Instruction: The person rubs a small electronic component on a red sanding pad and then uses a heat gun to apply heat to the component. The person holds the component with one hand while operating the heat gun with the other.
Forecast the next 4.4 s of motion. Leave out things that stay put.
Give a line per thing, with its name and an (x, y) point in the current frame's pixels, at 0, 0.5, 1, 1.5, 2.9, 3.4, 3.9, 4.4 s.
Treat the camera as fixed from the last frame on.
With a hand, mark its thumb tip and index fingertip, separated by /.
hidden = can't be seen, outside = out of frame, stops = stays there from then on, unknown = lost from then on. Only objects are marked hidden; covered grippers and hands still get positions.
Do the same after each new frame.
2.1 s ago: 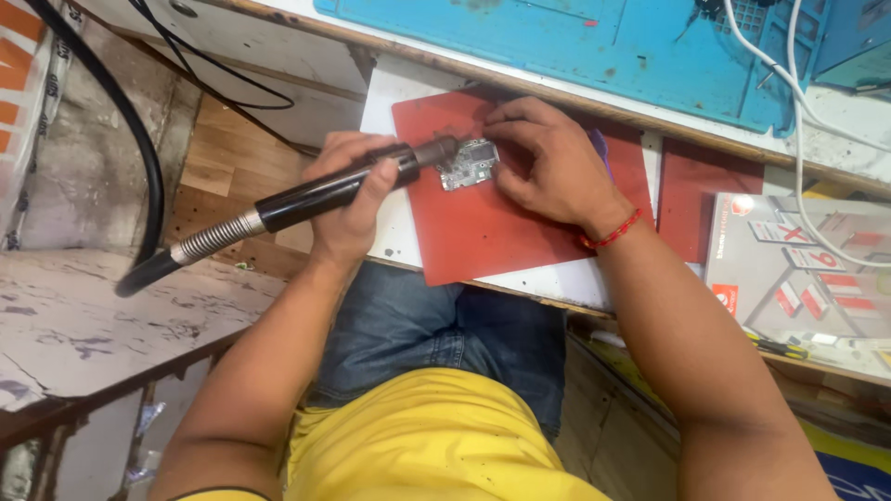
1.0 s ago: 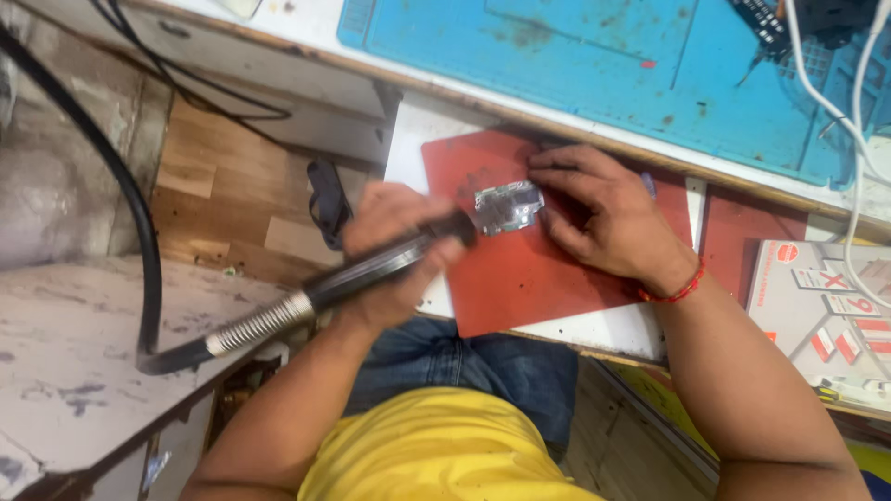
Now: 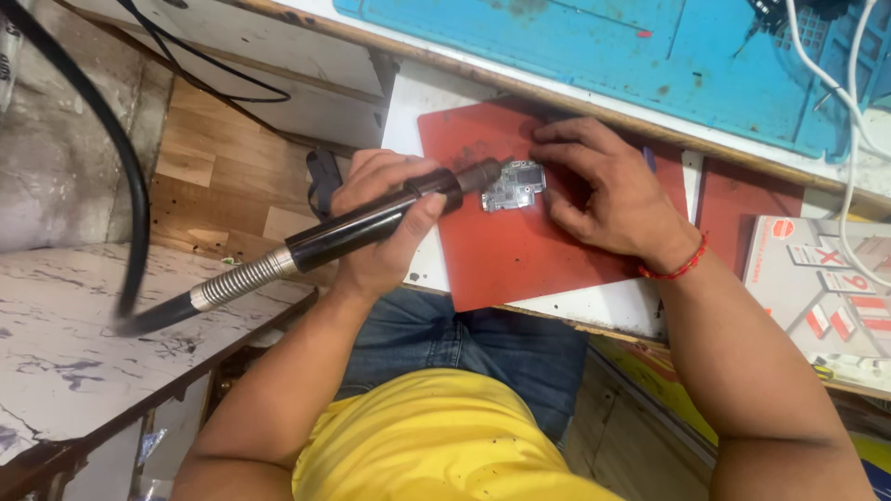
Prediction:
black hot air gun: (348, 231) (368, 237) (378, 248) (354, 231) (366, 247) (371, 258) (364, 256) (363, 255)
left hand: (451, 219)/(442, 187) (473, 225)/(461, 185) (467, 234)/(455, 193) (460, 214)/(447, 171) (467, 232)/(454, 188) (466, 236)/(454, 195) (462, 234)/(448, 189) (461, 227)/(450, 193)

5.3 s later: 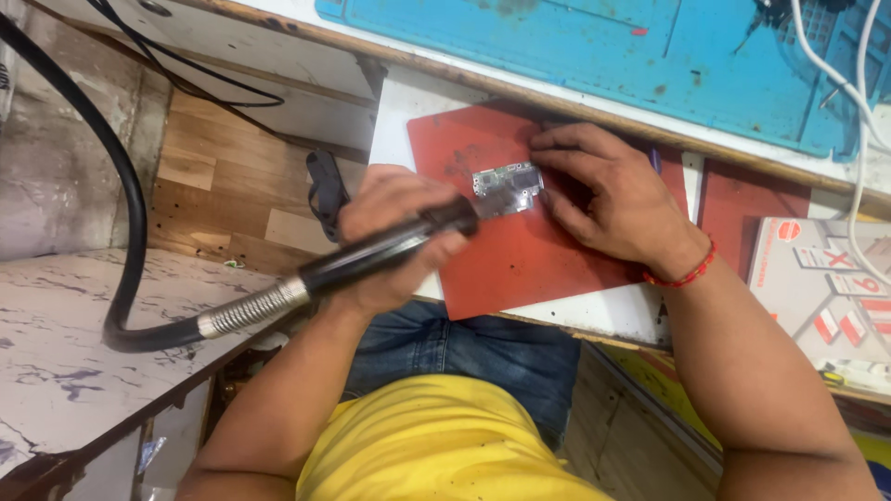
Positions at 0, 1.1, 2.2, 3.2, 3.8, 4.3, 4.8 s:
black hot air gun: (359, 257) (359, 261) (343, 245) (355, 250) (366, 263) (354, 261) (348, 250)

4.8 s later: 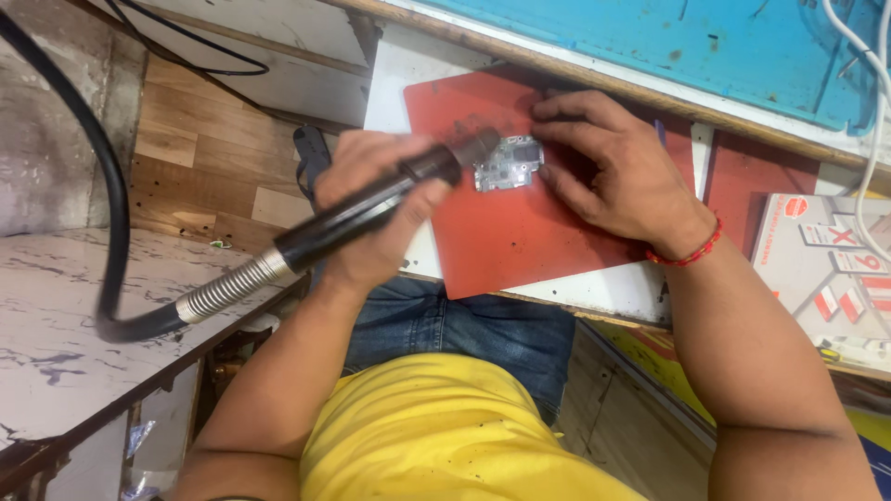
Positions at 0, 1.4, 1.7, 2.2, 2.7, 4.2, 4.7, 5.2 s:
black hot air gun: (340, 221) (354, 240) (340, 224) (338, 225) (341, 226) (357, 241) (350, 240) (360, 242)
left hand: (448, 191)/(431, 149) (459, 214)/(443, 164) (445, 192)/(427, 156) (443, 191)/(422, 151) (448, 193)/(426, 153) (466, 237)/(455, 192) (458, 221)/(442, 182) (468, 231)/(450, 183)
right hand: (547, 169)/(534, 127) (556, 175)/(536, 127) (551, 180)/(532, 136) (548, 180)/(533, 134) (549, 178)/(535, 137) (549, 180)/(531, 133) (552, 179)/(534, 138) (551, 187)/(530, 141)

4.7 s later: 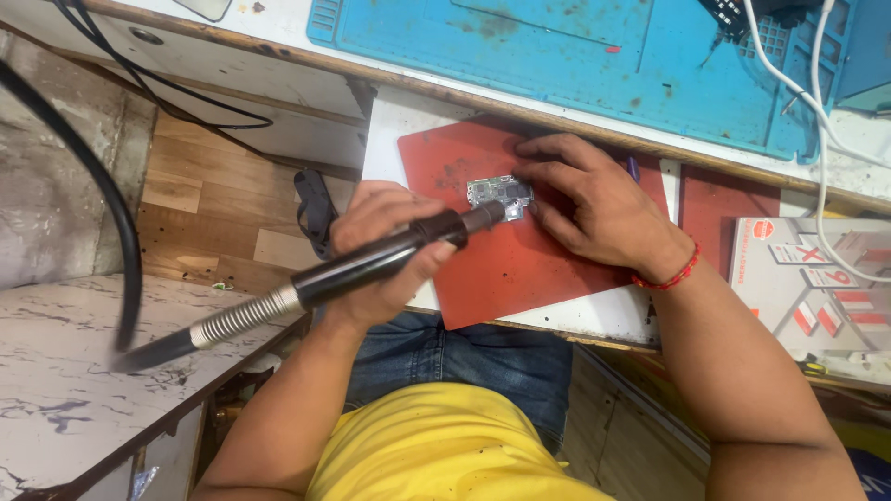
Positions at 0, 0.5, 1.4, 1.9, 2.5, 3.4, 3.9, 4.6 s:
left hand: (452, 248)/(437, 212) (462, 257)/(444, 214) (453, 245)/(435, 205) (459, 251)/(443, 208) (446, 233)/(433, 204) (454, 262)/(443, 223) (452, 256)/(441, 215) (447, 269)/(435, 226)
right hand: (539, 208)/(520, 170) (539, 214)/(517, 173) (536, 214)/(517, 175) (537, 214)/(520, 174) (536, 229)/(516, 172) (541, 225)/(523, 174) (534, 230)/(514, 177) (528, 211)/(512, 173)

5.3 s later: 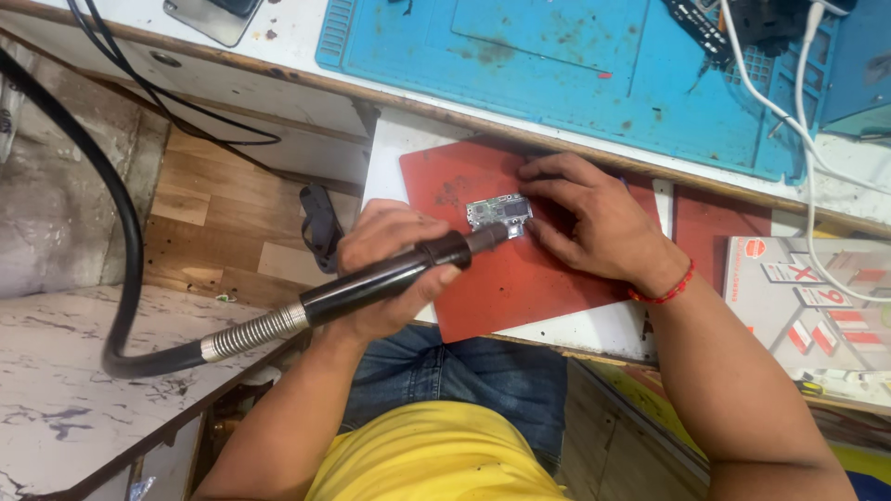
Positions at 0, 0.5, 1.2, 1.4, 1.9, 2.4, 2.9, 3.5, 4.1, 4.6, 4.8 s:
black hot air gun: (359, 288) (366, 292) (352, 284) (373, 295) (360, 286) (358, 280) (356, 275) (363, 279) (350, 276) (347, 266) (351, 267)
small phone circuit board: (498, 214) (510, 207) (499, 204) (501, 208) (505, 203) (509, 208) (506, 210) (500, 206) (507, 215) (515, 207) (517, 206)
left hand: (454, 269)/(440, 228) (466, 272)/(449, 226) (452, 267)/(438, 225) (473, 283)/(455, 235) (453, 256)/(434, 220) (453, 253)/(437, 216) (451, 249)/(438, 220) (462, 268)/(448, 231) (443, 241)/(425, 209) (438, 228)/(420, 199) (443, 229)/(426, 203)

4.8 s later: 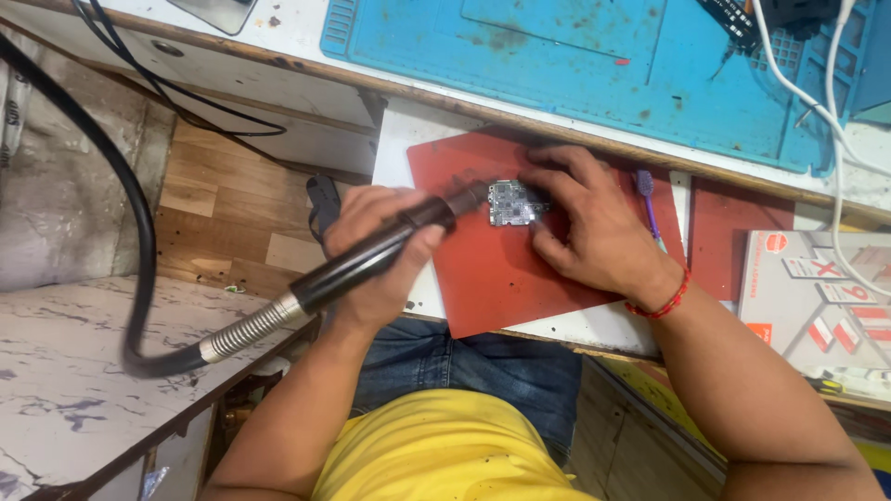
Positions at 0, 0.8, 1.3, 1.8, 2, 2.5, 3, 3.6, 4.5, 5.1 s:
black hot air gun: (347, 267) (348, 278) (351, 280) (358, 286) (338, 276) (341, 278) (352, 283) (337, 293) (346, 301) (342, 298)
small phone circuit board: (518, 202) (508, 211) (503, 207) (499, 204) (501, 209) (498, 211) (493, 216) (492, 225) stops
left hand: (441, 227)/(423, 200) (451, 265)/(437, 224) (454, 266)/(442, 223) (461, 278)/(447, 228) (442, 246)/(428, 205) (441, 253)/(423, 215) (453, 265)/(435, 223) (440, 264)/(431, 231) (449, 285)/(440, 245) (442, 277)/(423, 238)
right hand: (538, 228)/(522, 169) (544, 236)/(515, 186) (545, 231)/(515, 180) (540, 217)/(521, 175) (538, 217)/(521, 179) (540, 223)/(522, 183) (532, 226)/(513, 186) (541, 235)/(518, 194) stops

